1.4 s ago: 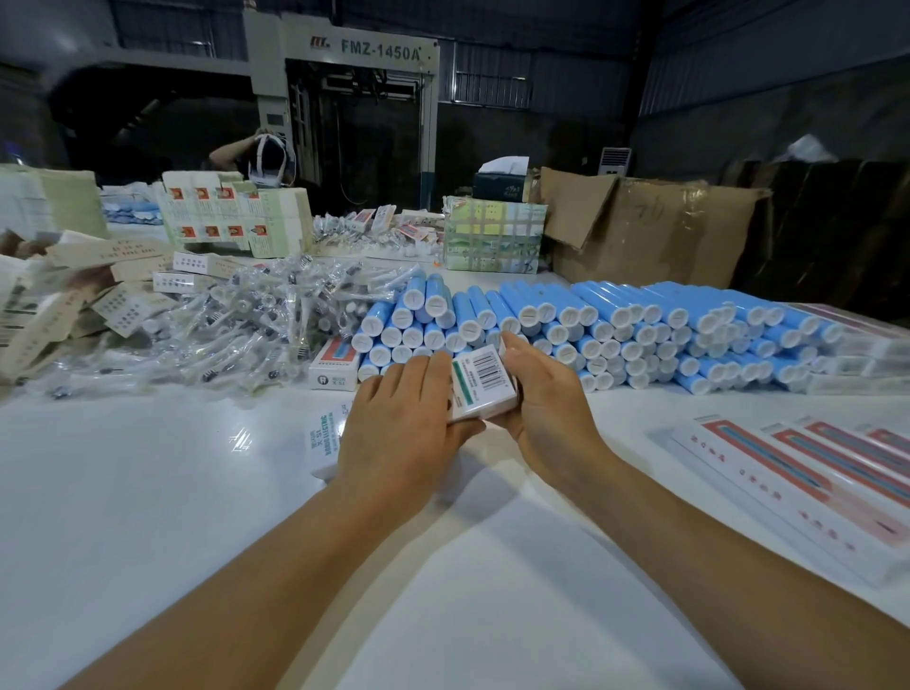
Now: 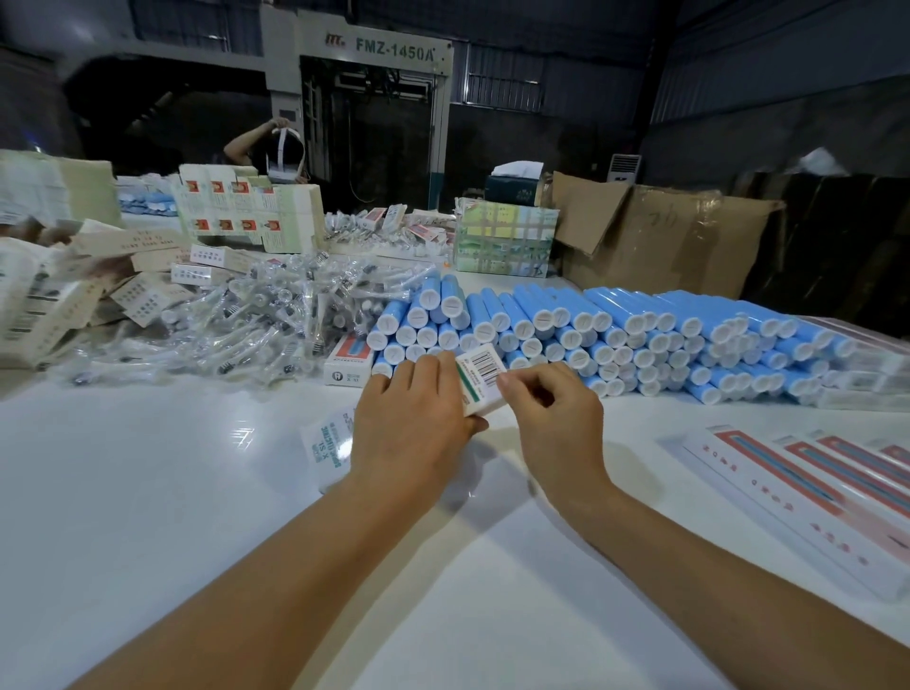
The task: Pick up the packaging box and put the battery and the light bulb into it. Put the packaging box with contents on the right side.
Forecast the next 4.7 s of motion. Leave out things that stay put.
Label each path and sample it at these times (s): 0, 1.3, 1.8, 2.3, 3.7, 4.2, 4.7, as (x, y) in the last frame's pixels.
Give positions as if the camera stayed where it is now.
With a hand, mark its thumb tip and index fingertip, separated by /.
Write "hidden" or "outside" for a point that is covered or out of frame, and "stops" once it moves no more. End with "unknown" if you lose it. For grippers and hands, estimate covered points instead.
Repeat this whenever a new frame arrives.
white and red product box: (405, 413) (454, 342) (759, 498) (876, 498) hidden hidden hidden
left hand: (475, 425)/(429, 363) (405, 332)/(445, 350) unknown
right hand: (502, 378)/(501, 389) (465, 382)/(475, 328) (722, 503)/(710, 447) (825, 469)/(813, 435) unknown

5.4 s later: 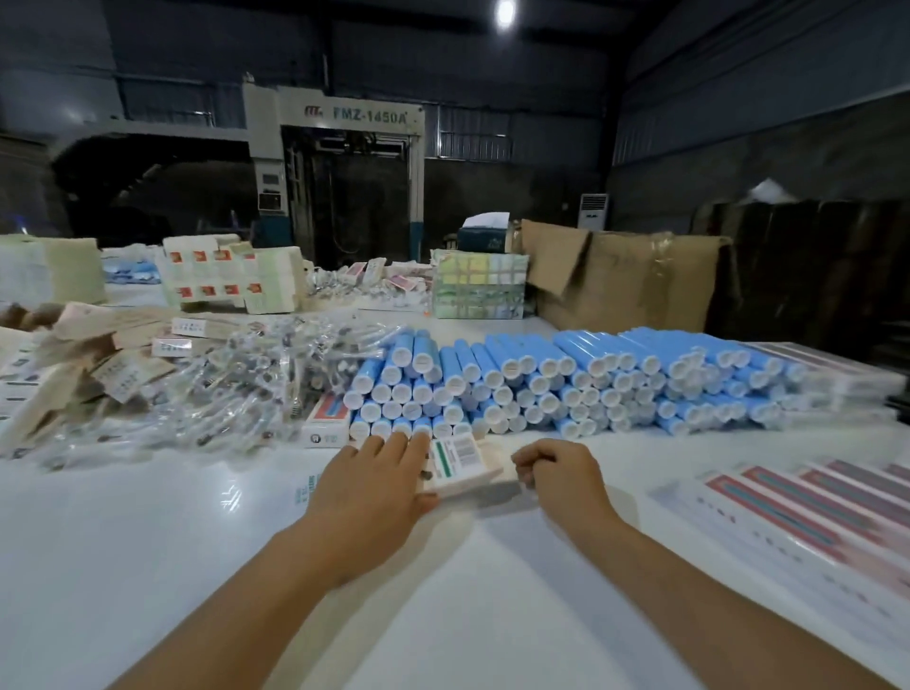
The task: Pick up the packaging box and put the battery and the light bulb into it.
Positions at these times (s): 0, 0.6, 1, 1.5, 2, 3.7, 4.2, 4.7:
white and red product box: (402, 477) (403, 497) (403, 495) (404, 458) (414, 467) hidden (406, 463) (425, 477)
blue tube with white cap: (424, 351) (424, 351) (401, 345) (566, 371) hidden hidden hidden hidden
small white part in clear wrapper: hidden hidden hidden hidden hidden hidden (544, 419) (517, 435)
left hand: (439, 481)/(425, 416) (436, 502)/(430, 438) (440, 496)/(430, 433) (444, 459)/(423, 399) (461, 468)/(438, 408) unknown
right hand: (539, 472)/(512, 469) (421, 317)/(429, 321) (416, 347)/(428, 345) (567, 355)/(626, 314) (537, 399)/(510, 433) unknown

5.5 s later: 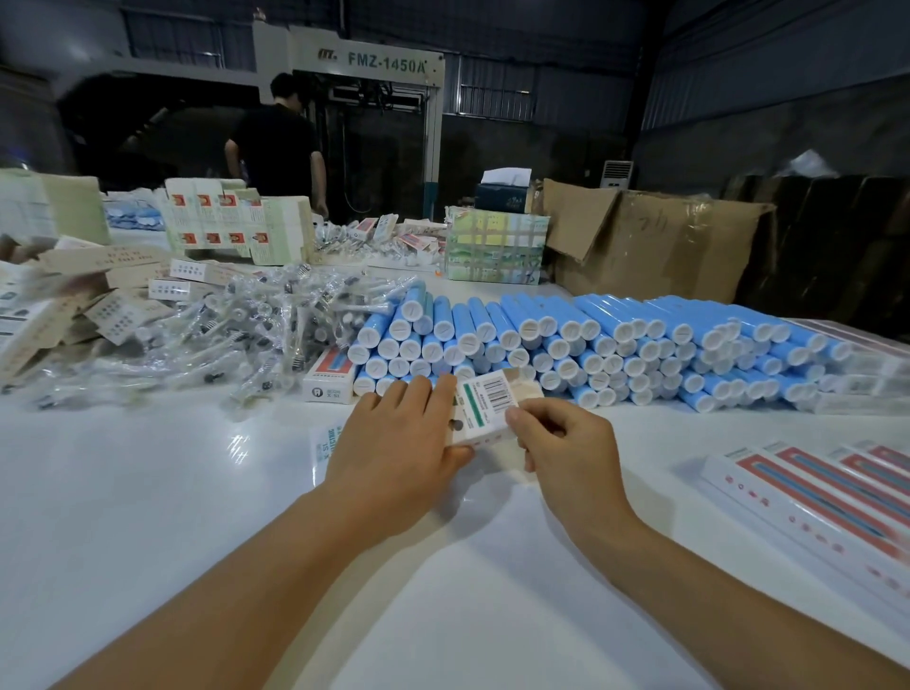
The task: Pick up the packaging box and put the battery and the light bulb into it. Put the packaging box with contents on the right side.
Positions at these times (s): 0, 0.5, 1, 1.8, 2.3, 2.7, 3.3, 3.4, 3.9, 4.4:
white and red product box: (419, 427) (428, 436) (427, 421) (438, 435) (438, 434) (428, 433) (425, 443) (422, 442) (421, 448) (426, 449)
left hand: (473, 432)/(449, 360) (485, 445)/(464, 366) (478, 430)/(451, 352) (489, 443)/(454, 365) (484, 458)/(449, 391) (469, 456)/(445, 384) (473, 470)/(445, 396) (483, 450)/(451, 370) (496, 447)/(467, 360) (501, 437)/(472, 358)
right hand: (511, 408)/(501, 415) (513, 410)/(509, 397) (546, 369)/(551, 374) (533, 384)/(500, 388) (536, 395)/(523, 366) (532, 395)/(516, 366) (520, 411)/(495, 393) (519, 402)/(514, 414) (512, 404)/(512, 402) (523, 391)/(514, 388)

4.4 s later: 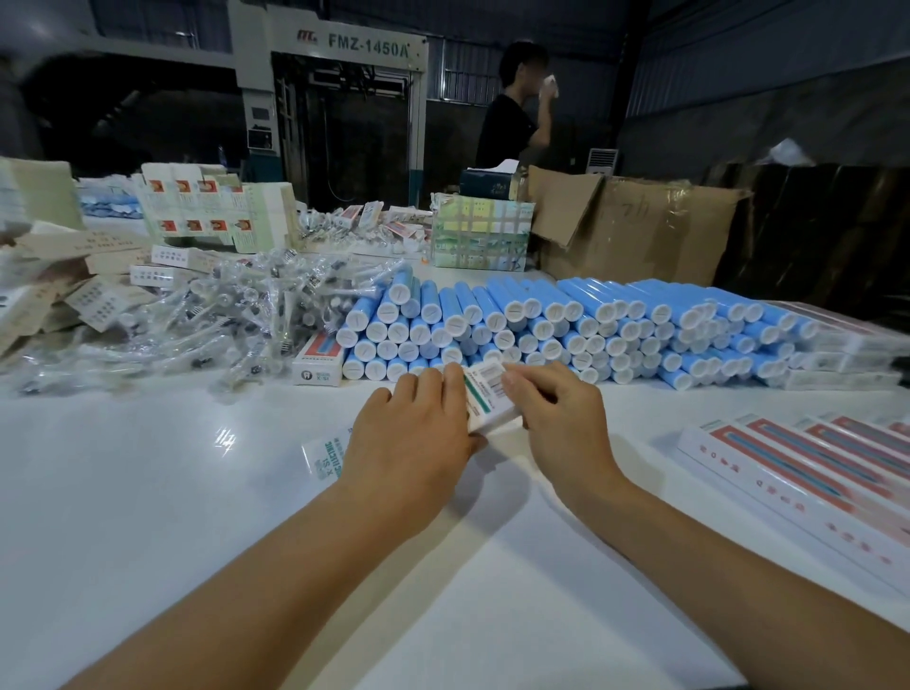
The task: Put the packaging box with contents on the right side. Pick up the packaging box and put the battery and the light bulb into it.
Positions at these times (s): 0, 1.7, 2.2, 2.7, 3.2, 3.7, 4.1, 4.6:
white and red product box: (415, 424) (841, 475) (730, 446) stops
white and red product box: hidden hidden hidden outside outside (187, 386) (374, 392) (412, 441)
left hand: (487, 412)/(458, 337) (465, 454)/(481, 463) (453, 454)/(468, 458) unknown
right hand: (507, 368)/(499, 365) (733, 414)/(718, 407) (464, 437)/(456, 460) unknown

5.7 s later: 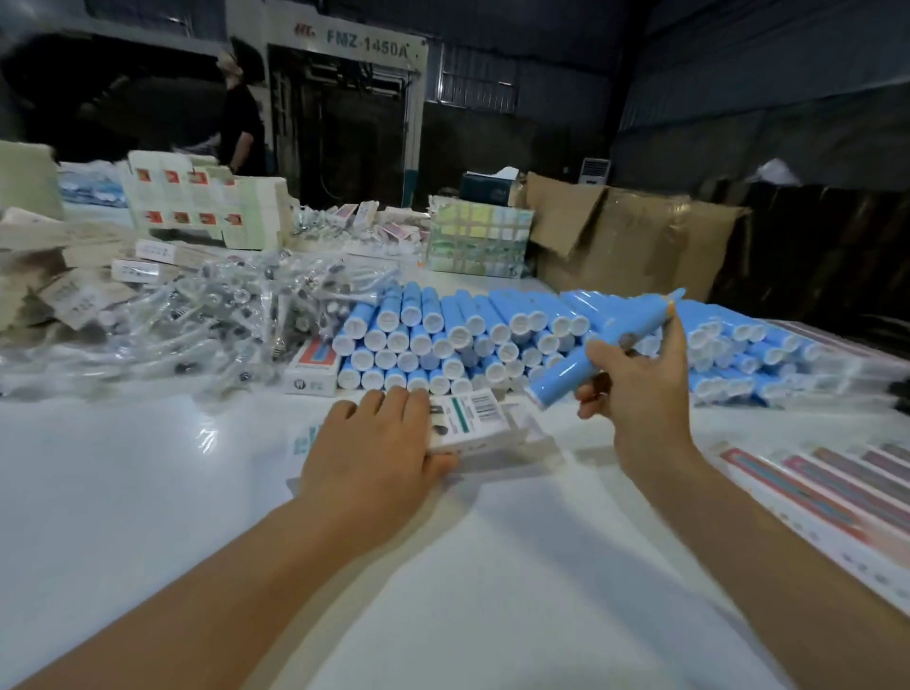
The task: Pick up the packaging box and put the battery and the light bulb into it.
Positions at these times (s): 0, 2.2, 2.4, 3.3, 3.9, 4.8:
white and red product box: (405, 434) hidden (410, 434) (390, 412) (408, 433) (433, 434)

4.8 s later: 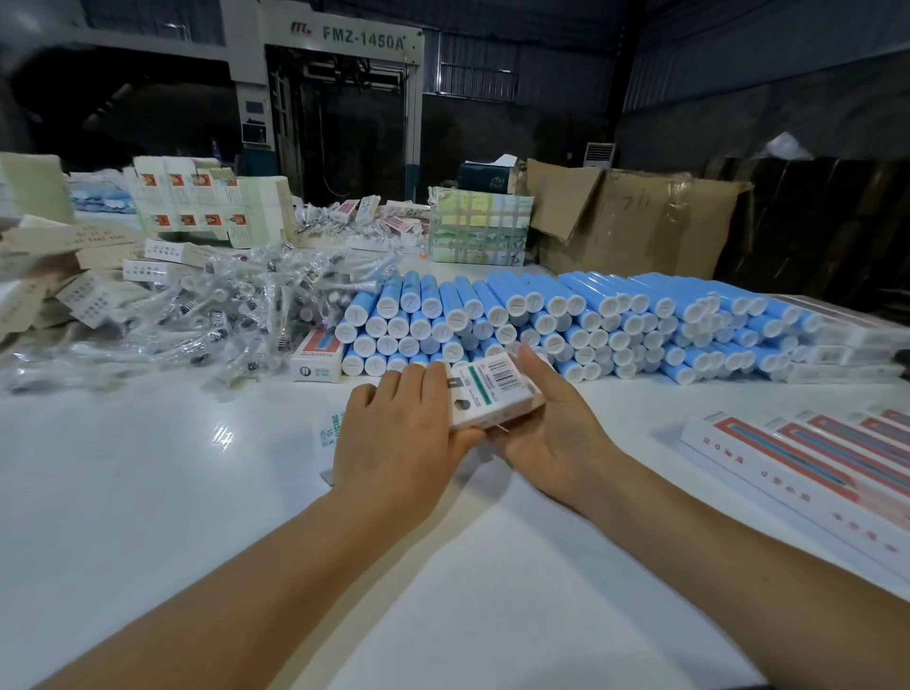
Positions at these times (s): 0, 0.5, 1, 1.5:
right hand: (506, 357)/(484, 367) (496, 369)/(476, 386) (510, 374)/(487, 348) (513, 375)/(491, 358)

